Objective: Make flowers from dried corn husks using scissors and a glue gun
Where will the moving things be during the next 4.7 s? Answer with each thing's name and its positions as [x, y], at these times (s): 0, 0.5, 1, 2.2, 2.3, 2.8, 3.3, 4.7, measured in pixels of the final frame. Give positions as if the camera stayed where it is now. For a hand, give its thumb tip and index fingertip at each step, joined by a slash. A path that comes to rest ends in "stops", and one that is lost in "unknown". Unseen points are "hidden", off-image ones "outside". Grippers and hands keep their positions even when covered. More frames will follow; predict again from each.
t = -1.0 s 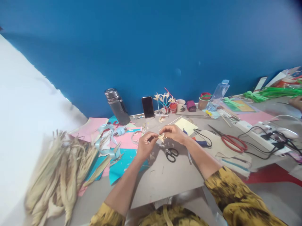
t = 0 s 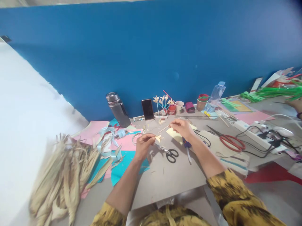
small corn husk flower: [158, 138] [160, 138] [160, 138] [164, 145] [164, 145] [164, 144] [165, 145] [162, 138]
blue hot glue gun: [187, 143] [188, 140] [190, 139] [179, 153] [179, 154] [179, 153] [180, 153] [190, 142]
left hand: [155, 138]/[155, 138] [157, 139]/[156, 137] [157, 138]/[156, 138] [162, 141]/[162, 142] [162, 142]/[163, 143] [162, 142]/[163, 143] [163, 142]/[163, 143] [160, 140]/[157, 138]
right hand: [170, 125]/[170, 127] [196, 144]/[192, 139] [198, 142]/[191, 136] [177, 160]/[182, 155] [177, 160]/[182, 155] [177, 159]/[183, 155] [177, 160]/[184, 155] [194, 146]/[193, 142]

